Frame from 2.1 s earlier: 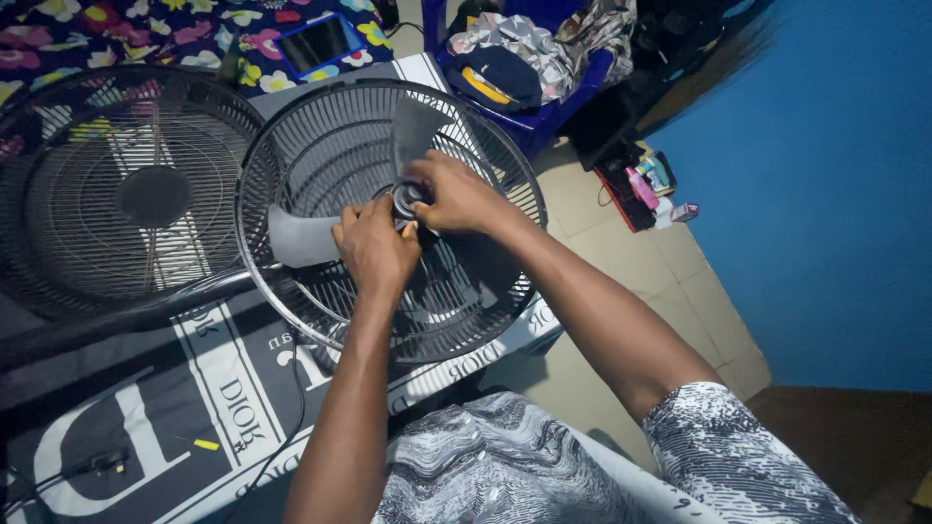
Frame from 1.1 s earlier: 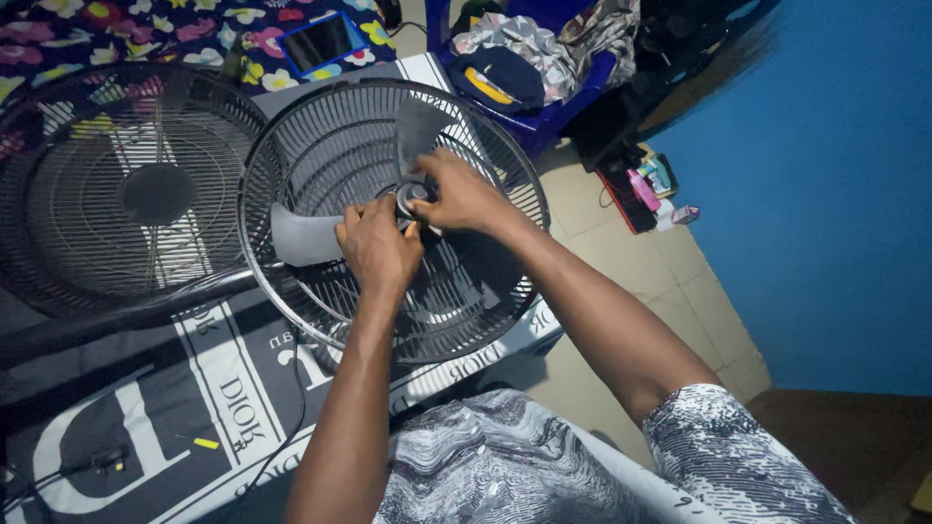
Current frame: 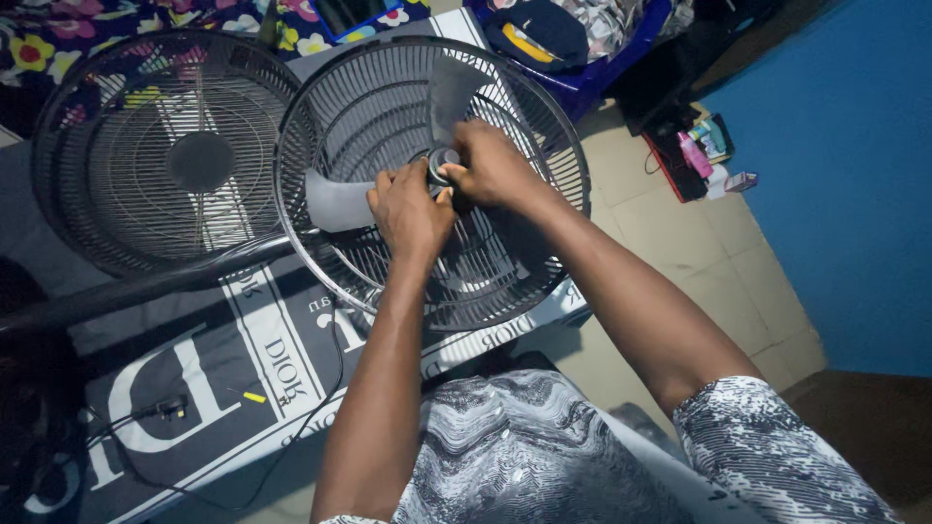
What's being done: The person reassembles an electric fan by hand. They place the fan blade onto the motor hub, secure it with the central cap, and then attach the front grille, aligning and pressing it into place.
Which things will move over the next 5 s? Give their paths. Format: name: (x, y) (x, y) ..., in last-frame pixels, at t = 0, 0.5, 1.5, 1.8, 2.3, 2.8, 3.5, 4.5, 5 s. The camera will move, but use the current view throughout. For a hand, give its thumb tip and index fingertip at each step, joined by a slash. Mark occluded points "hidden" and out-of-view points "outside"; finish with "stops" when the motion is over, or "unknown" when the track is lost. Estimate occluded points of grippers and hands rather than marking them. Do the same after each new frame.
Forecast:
grey three-blade fan propeller: (441, 175) (449, 177) (465, 170) (465, 167) (464, 166) (463, 169) (464, 169) (457, 167) (457, 172)
round black blade cap: (444, 163) (449, 163) (464, 157) (462, 156) (457, 159) (458, 161) (456, 162) (458, 155) (452, 162)
left hand: (449, 194)/(423, 160) (455, 197)/(425, 160) (462, 181)/(470, 138) (479, 160)/(455, 144) (474, 170)/(451, 150) (453, 176)/(460, 152) (457, 176)/(450, 151) (479, 168)/(453, 127) (472, 163)/(445, 156)
right hand: (444, 173)/(461, 153) (491, 172)/(486, 136) (505, 219)/(511, 165) (504, 217)/(511, 165) (504, 214)/(510, 162) (503, 214)/(508, 162) stops

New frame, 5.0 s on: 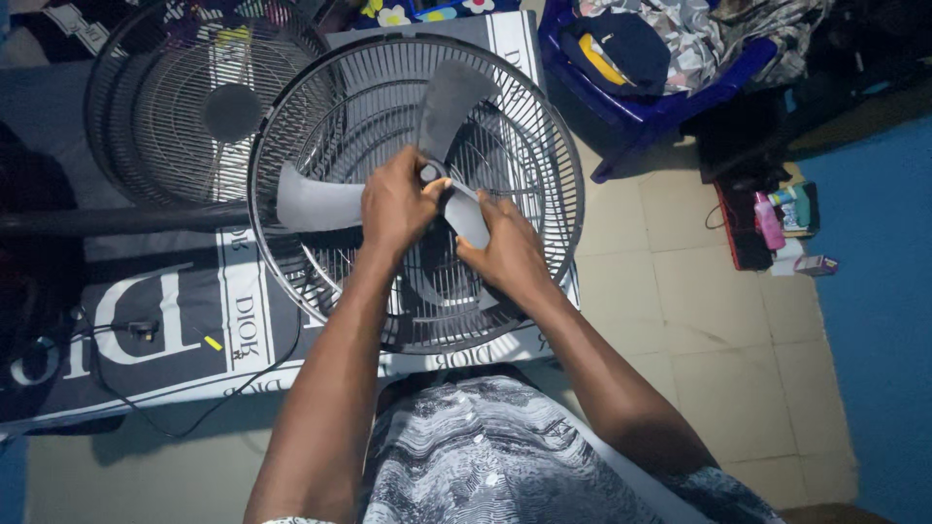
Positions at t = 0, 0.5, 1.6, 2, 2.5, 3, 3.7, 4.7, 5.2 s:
grey three-blade fan propeller: (431, 186) (424, 188) (419, 180) (421, 181) (423, 178) (420, 177) (422, 180) (409, 182) (412, 185)
round black blade cap: (431, 175) (424, 180) (427, 170) (425, 169) (432, 166) (427, 169) (423, 170) (387, 184) (385, 189)
left hand: (448, 180)/(423, 167) (438, 188)/(413, 157) (442, 174)/(412, 166) (436, 155)/(415, 172) (445, 168)/(412, 170) (439, 159)/(413, 172) (439, 158)/(410, 166) (420, 204)/(397, 170) (424, 221)/(398, 173)
right hand: (462, 243)/(482, 186) (468, 236)/(479, 177) (472, 229)/(472, 165) (473, 225)/(476, 163) (474, 226)/(476, 163) (474, 225)/(476, 161) (472, 227)/(474, 165) (397, 173)/(426, 153) (412, 178)/(430, 160)

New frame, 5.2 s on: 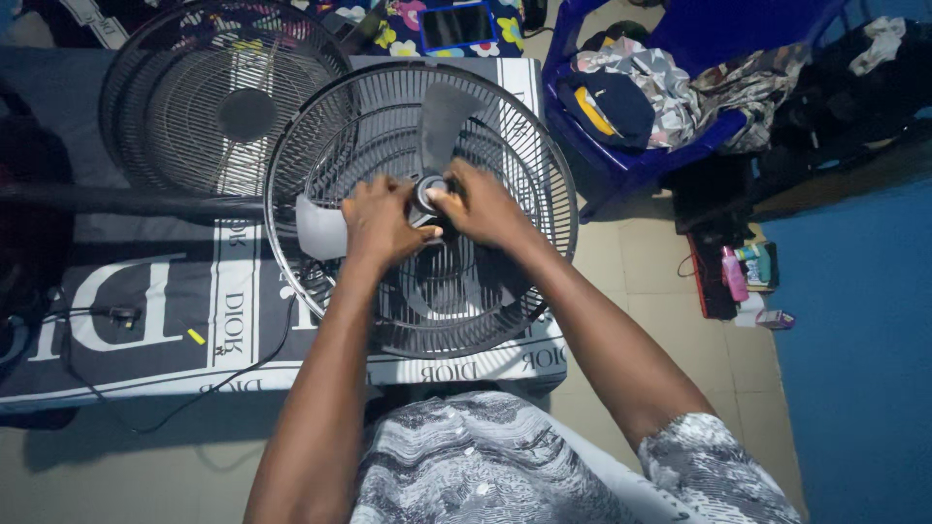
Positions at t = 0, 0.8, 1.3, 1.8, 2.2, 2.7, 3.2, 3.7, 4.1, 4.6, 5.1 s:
grey three-blade fan propeller: (428, 201) (461, 183) (478, 172) (473, 181) (478, 180) (476, 180) (474, 181) (482, 177) (475, 185) stops
round black blade cap: (433, 191) (493, 175) stops
left hand: (435, 236)/(414, 190) (397, 220)/(374, 179) (415, 228)/(397, 188) (413, 225)/(392, 188) (408, 224)/(388, 188) (410, 220)/(389, 183) (408, 219)/(389, 183) (414, 228)/(395, 191) (467, 253)/(452, 208) (468, 257)/(453, 212) (391, 258)/(355, 210)
right hand: (431, 194)/(448, 180) (488, 238)/(490, 234) (532, 226)/(542, 206) (524, 235)/(536, 229) (512, 233)/(513, 211) (487, 247)/(489, 244) (517, 223)/(517, 220) (516, 225)/(518, 221) (518, 229)/(520, 225) (524, 242)/(528, 237) (472, 229)/(476, 220)

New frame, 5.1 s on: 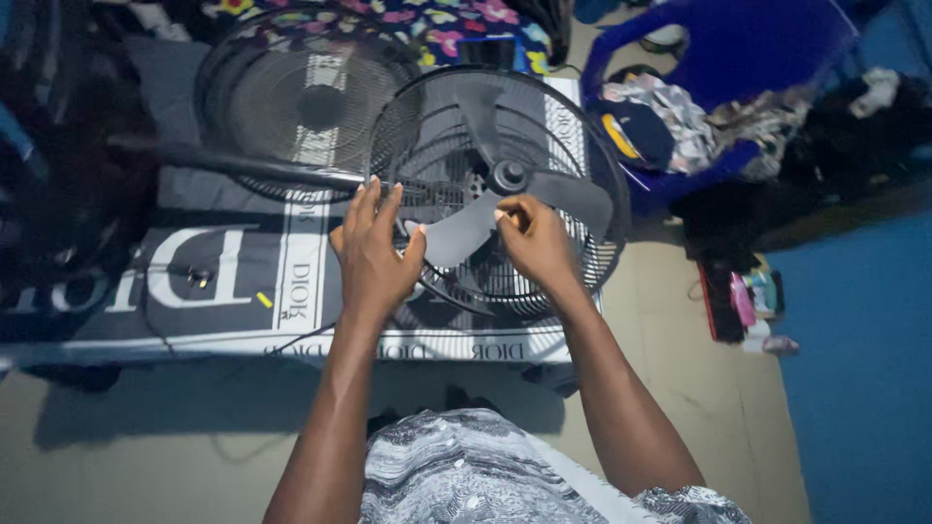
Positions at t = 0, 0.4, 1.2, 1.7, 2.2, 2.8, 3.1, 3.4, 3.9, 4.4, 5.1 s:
black front grille with orange logo: (320, 106) (320, 106) (320, 106) (320, 106) (320, 106) (329, 132) (334, 133) (335, 133) (337, 136) (326, 113) (311, 17)
left hand: (422, 234)/(394, 185) (334, 256)/(293, 214) (176, 240)/(147, 194) (179, 202)/(153, 155) (176, 181)/(148, 136) (190, 178)/(162, 136) (193, 175)/(169, 135) (195, 176)/(170, 136) (194, 177)/(174, 143) (209, 181)/(193, 150) (229, 190)/(217, 159)
right hand: (498, 217)/(502, 211) (430, 222)/(435, 211) (279, 222)/(293, 213) (259, 168)/(274, 161) (228, 124)/(242, 115) (230, 176)/(246, 168) (239, 198)/(259, 189) (241, 207)/(252, 200) (255, 197)/(259, 192) (226, 153)/(226, 139) outside

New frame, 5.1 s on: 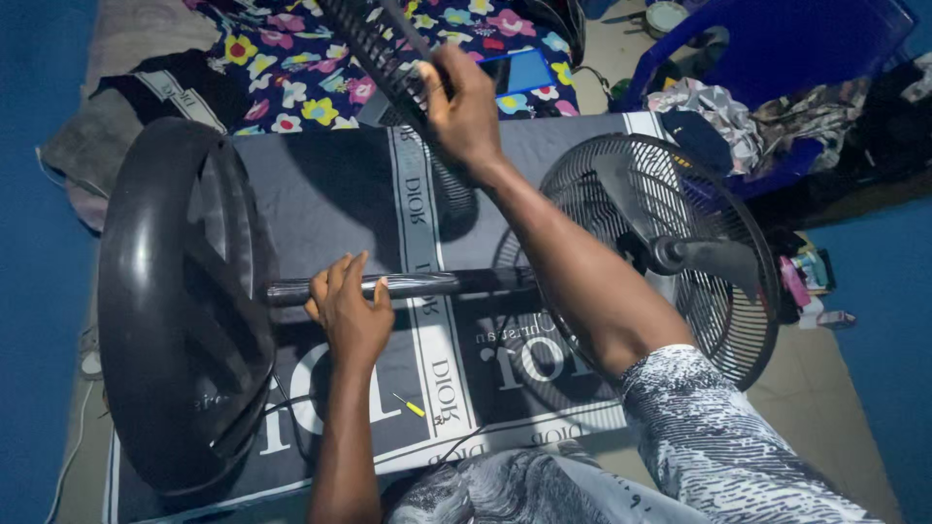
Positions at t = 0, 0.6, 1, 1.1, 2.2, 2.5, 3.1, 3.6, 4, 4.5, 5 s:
black front grille with orange logo: (390, 61) (394, 114) (430, 114) (437, 114) (597, 92) (669, 119) (703, 172) (667, 200) (667, 208) (677, 210) (704, 220)
left hand: (386, 285)/(365, 254) (442, 247)/(404, 199) (499, 241)/(460, 178) (504, 241)/(464, 177) (504, 207)/(456, 224) (555, 241)/(530, 242) (625, 266)/(540, 258) (603, 291)/(528, 284) (609, 298)/(524, 287) (600, 292)/(520, 274) (487, 298)/(425, 289)
right hand: (421, 68)/(438, 71) (484, 85)/(482, 113) (479, 120)/(499, 113) (484, 121)/(506, 114) (711, 178)/(696, 185) (795, 229)/(779, 229) (773, 268)/(761, 279) (734, 286)/(746, 302) (733, 287)/(761, 291) (724, 278)/(778, 266) (689, 256)/(752, 234)

